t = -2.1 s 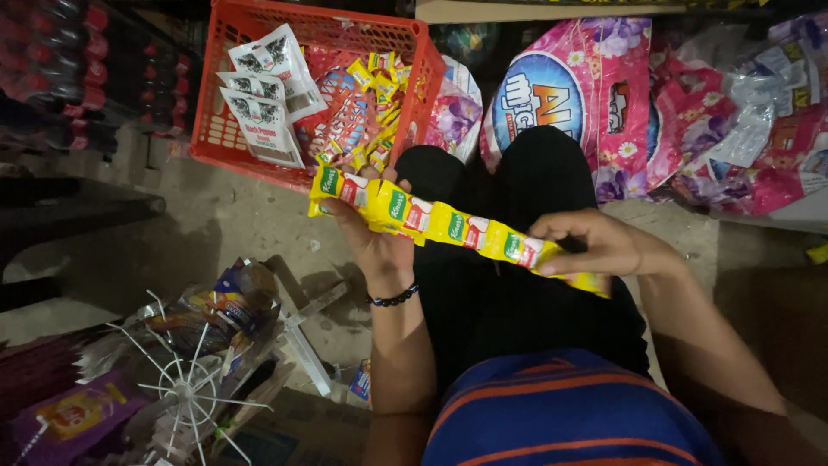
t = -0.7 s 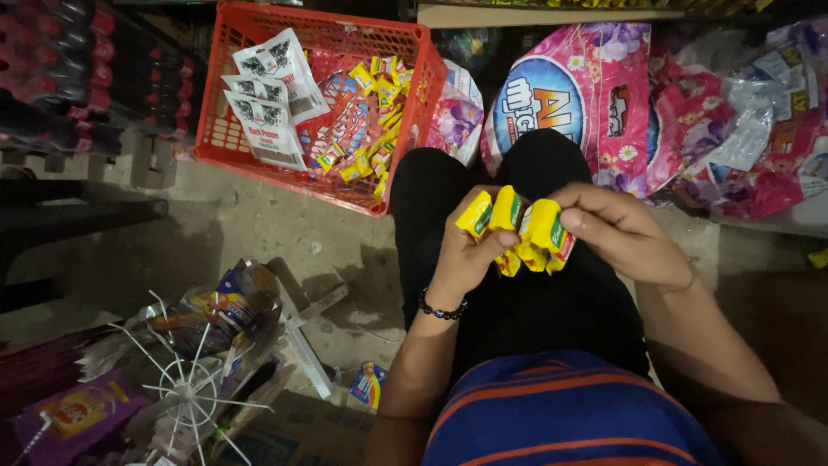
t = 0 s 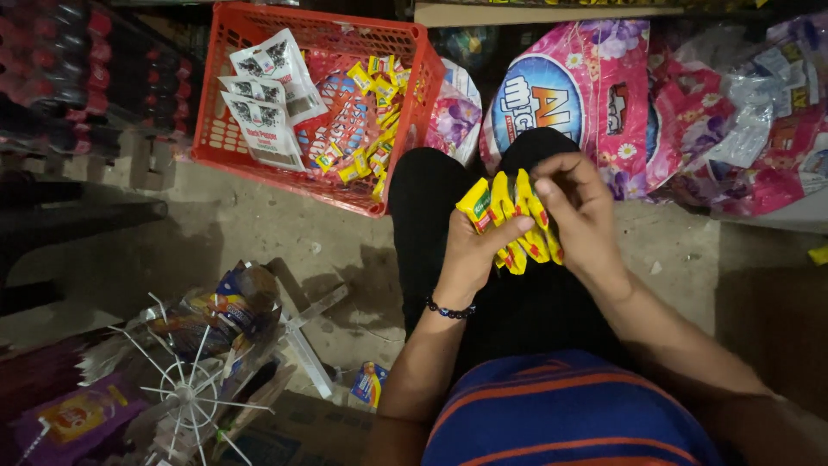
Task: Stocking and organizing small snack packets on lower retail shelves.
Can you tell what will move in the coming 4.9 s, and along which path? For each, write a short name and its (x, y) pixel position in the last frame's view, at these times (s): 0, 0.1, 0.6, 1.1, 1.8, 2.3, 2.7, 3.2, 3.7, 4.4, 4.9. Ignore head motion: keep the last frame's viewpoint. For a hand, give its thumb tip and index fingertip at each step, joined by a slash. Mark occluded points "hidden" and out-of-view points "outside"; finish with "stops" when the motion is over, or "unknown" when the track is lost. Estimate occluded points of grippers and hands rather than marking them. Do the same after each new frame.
yellow Knorr cube strip: (515, 223) (513, 221) (514, 221) (535, 244) (557, 241) (555, 227) (532, 229) (516, 191) (564, 189) (595, 169) (582, 177)
left hand: (529, 221)/(522, 192) (530, 220)/(521, 193) (529, 208)/(522, 188) (551, 241)/(538, 183) (546, 227)/(554, 211) (565, 280)/(592, 151) (541, 217)/(535, 167) (504, 167)/(510, 160) (542, 163)/(552, 164) (585, 176)/(592, 153) (580, 193)/(586, 169)
right hand: (541, 183)/(544, 170) (539, 181)/(535, 164) (550, 168)/(514, 164) (506, 214)/(518, 196) (541, 197)/(545, 193) (544, 241)/(538, 194) (509, 187)/(524, 131) (522, 242)/(548, 172) (567, 211)/(585, 170) (597, 199)/(610, 155) (594, 187)/(603, 158)

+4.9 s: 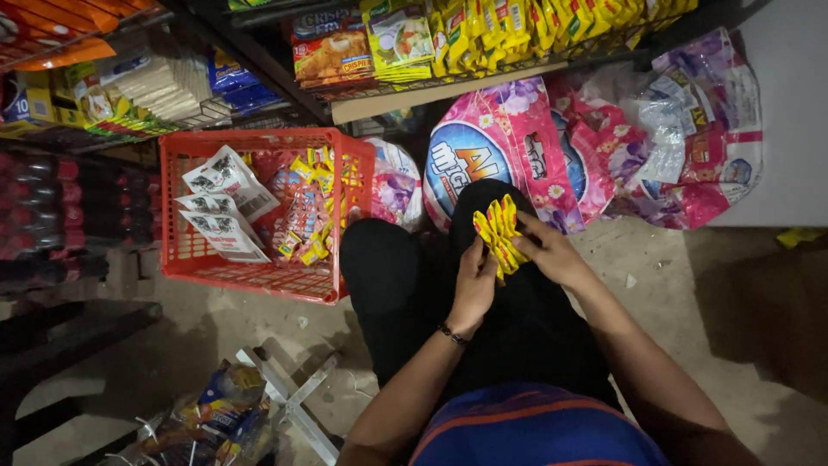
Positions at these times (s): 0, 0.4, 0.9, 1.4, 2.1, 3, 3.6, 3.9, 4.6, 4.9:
yellow Knorr cube strip: (501, 234) (507, 215) (546, 96) outside outside hidden hidden hidden hidden hidden
left hand: (498, 250)/(499, 228) (507, 234)/(492, 203) (541, 131)/(518, 92) (559, 5)/outside outside (444, 205)/(439, 189) (429, 234)/(427, 218) (355, 259)/(350, 243) (292, 287)/(289, 276) (300, 238)/(294, 232)
right hand: (515, 240)/(517, 211) (520, 228)/(524, 197) (563, 118)/(569, 77) outside outside outside outside (399, 170)/(399, 152) (295, 226)/(302, 216) (313, 215)/(322, 211)

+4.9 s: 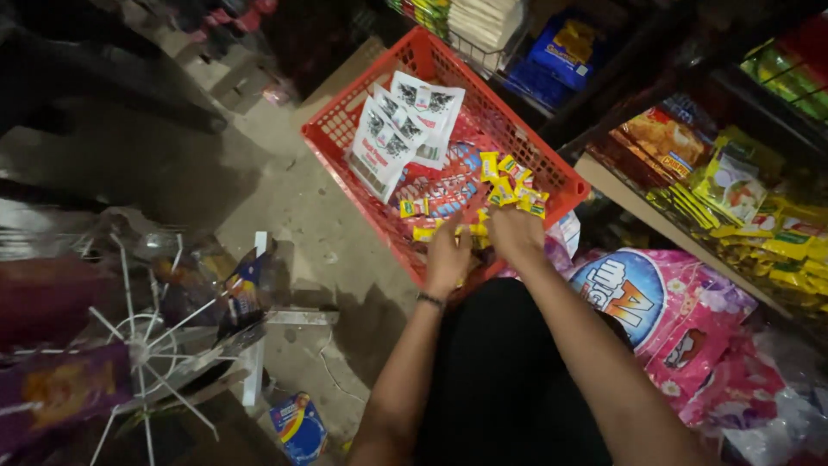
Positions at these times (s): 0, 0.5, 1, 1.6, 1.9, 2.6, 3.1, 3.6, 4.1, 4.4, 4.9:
yellow Knorr cube strip: hidden hidden hidden hidden hidden hidden (483, 246) (465, 280) (472, 387) (497, 424) (496, 426)
white black pepper packet: (379, 153) (379, 153) (360, 154) (353, 159) (342, 168) (368, 159) (376, 166) stops
white black pepper packet: (402, 124) (402, 124) (373, 135) hidden hidden hidden (403, 134) stops
white black pepper packet: (428, 114) (428, 114) (383, 123) (371, 132) (365, 137) (405, 171) (425, 205) stops
yellow Knorr cube strip: hidden hidden (425, 97) (426, 106) (428, 111) (451, 138) (455, 162) stops
left hand: (469, 228)/(463, 215) (478, 157)/(466, 143) (427, 143)/(392, 123) (402, 110)/(392, 87) (420, 134)/(397, 116) (463, 174)/(446, 160) (478, 258)/(475, 239) (485, 315)/(475, 286) outside/(526, 459) outside outside/(525, 456)
right hand: (493, 219)/(497, 219) (500, 232)/(500, 231) (502, 223)/(501, 221) (501, 223)/(499, 219) (502, 224)/(500, 219) (497, 215)/(501, 213) (514, 215)/(509, 199) (496, 305)/(480, 274) (544, 454)/(534, 429) (531, 420)/(505, 414) outside/(547, 465)

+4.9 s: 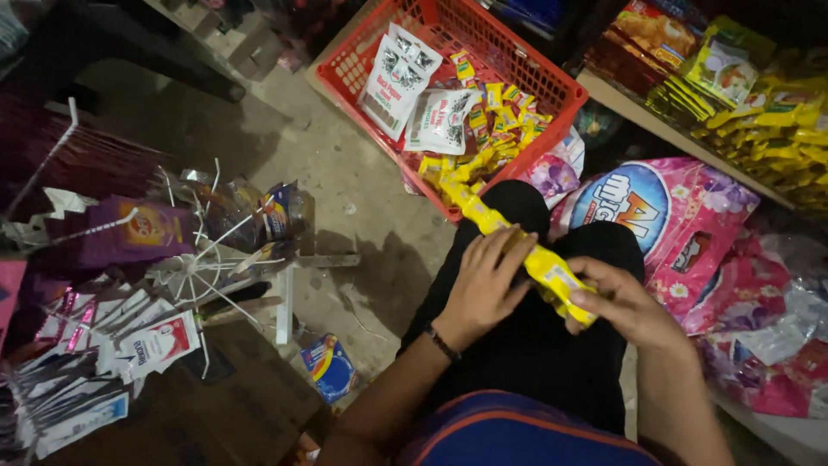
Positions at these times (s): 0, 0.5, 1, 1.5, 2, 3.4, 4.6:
yellow Knorr cube strip: (510, 237) (548, 267) (526, 272) (535, 274) (599, 299) (585, 280) (590, 248)
left hand: (528, 286)/(534, 238) (526, 266)/(540, 244) (555, 316)/(571, 303) (561, 328)/(591, 318) (547, 288)/(549, 266) (564, 250)/(564, 230) (573, 203)/(583, 196)
right hand: (575, 296)/(556, 277) (652, 340)/(643, 333) (573, 269)/(544, 283) (570, 296)/(556, 279) (637, 294)/(631, 276) (596, 299)/(588, 293) (598, 265)/(601, 246)

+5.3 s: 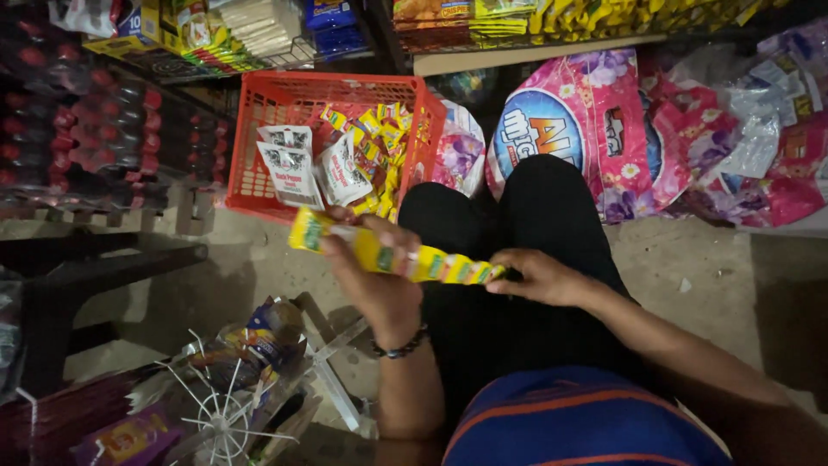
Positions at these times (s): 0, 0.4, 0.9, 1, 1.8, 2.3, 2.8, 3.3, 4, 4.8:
yellow Knorr cube strip: (411, 261) (437, 274) (507, 251) (508, 250) (501, 251) (462, 249) (456, 265) (472, 283) (508, 265) (517, 251)
left hand: (322, 243)/(348, 213) (303, 229)/(326, 217) (458, 230)/(481, 220) (464, 231)/(485, 216) (497, 248)/(486, 216) (469, 246)/(461, 221) (339, 229)/(371, 211) (387, 230)/(409, 218) (486, 260)/(484, 220) (520, 253)/(506, 220)
right hand: (491, 291)/(487, 278) (543, 308)/(525, 299) (549, 266)/(526, 254) (544, 261)/(521, 243) (513, 251)/(513, 230) (499, 268)/(493, 221) (551, 324)/(538, 316) (602, 338)/(570, 312) (587, 295)/(552, 274) (559, 228)/(545, 213)

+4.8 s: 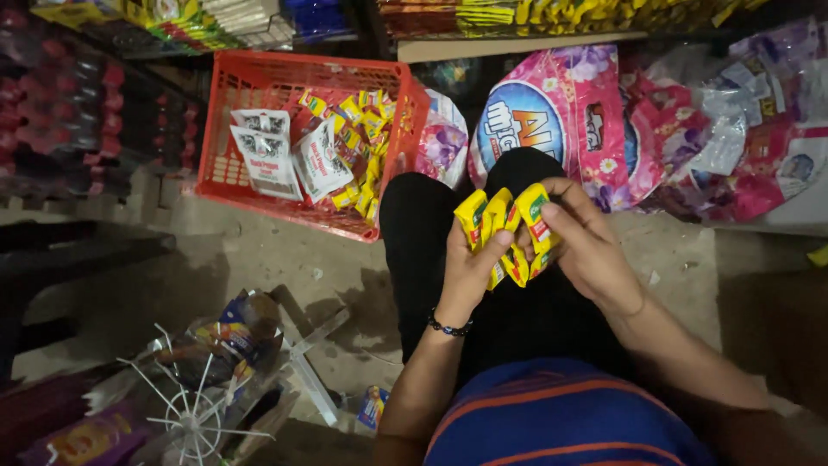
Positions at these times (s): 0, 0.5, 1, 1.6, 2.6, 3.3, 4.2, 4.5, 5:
yellow Knorr cube strip: (507, 233) (509, 223) (526, 234) (524, 232) (533, 255) (545, 230) (551, 221) stops
left hand: (509, 235)/(495, 201) (522, 219)/(497, 189) (495, 209)/(521, 202) (531, 228)/(521, 202) (551, 267)/(554, 242) (535, 254)/(526, 221) (533, 251)/(525, 202) (535, 253)/(529, 197) (528, 253)/(528, 202)
right hand: (550, 208)/(535, 193) (544, 198)/(535, 182) (553, 198)/(536, 184) (548, 204)/(535, 188) (526, 230)/(528, 218) (563, 201)/(554, 199) (570, 212)/(572, 187) (569, 209)/(568, 199) (563, 260)/(558, 193)

